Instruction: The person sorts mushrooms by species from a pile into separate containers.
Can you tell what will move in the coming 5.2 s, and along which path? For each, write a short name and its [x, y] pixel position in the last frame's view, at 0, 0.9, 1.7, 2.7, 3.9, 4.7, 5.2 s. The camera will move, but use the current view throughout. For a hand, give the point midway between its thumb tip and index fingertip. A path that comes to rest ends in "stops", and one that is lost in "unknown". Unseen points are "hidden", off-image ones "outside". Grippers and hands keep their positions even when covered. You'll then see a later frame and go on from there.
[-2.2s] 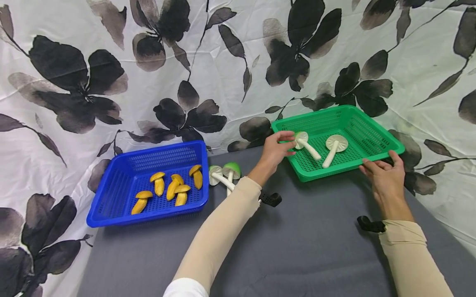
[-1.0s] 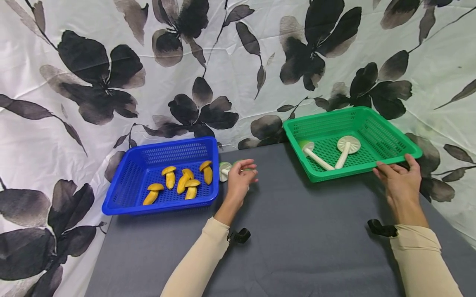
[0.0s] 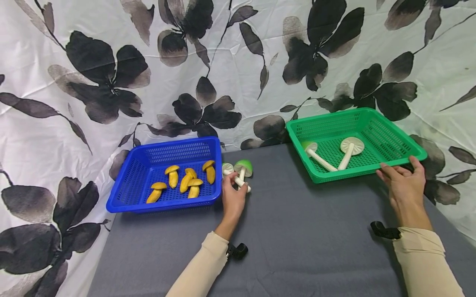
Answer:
green-capped mushroom with white stem: [232, 174] [238, 172] [245, 169] [253, 157] [270, 145] [283, 138] [294, 134]
left hand: [247, 179] [246, 178] [254, 175] [261, 165] [277, 153] [290, 146] [301, 142]

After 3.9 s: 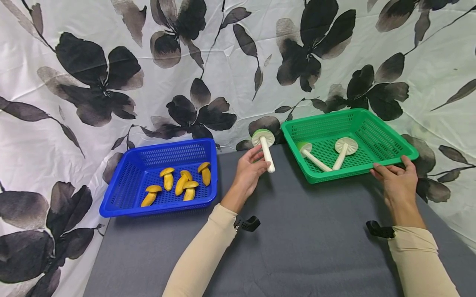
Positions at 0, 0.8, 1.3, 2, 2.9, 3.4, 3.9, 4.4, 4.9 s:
green-capped mushroom with white stem: [265, 146] [278, 138] [289, 134] [297, 134] [319, 151] [317, 145] stops
left hand: [272, 154] [285, 146] [296, 142] [305, 141] [308, 146] [277, 151] [258, 164] [250, 176] [255, 182]

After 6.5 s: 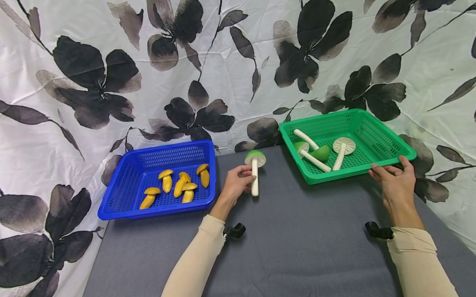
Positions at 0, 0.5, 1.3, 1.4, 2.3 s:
green-capped mushroom with white stem: [255, 168] [263, 160] [283, 150] [285, 149] [305, 141]
left hand: [261, 173] [269, 165] [289, 154] [292, 153] [312, 145]

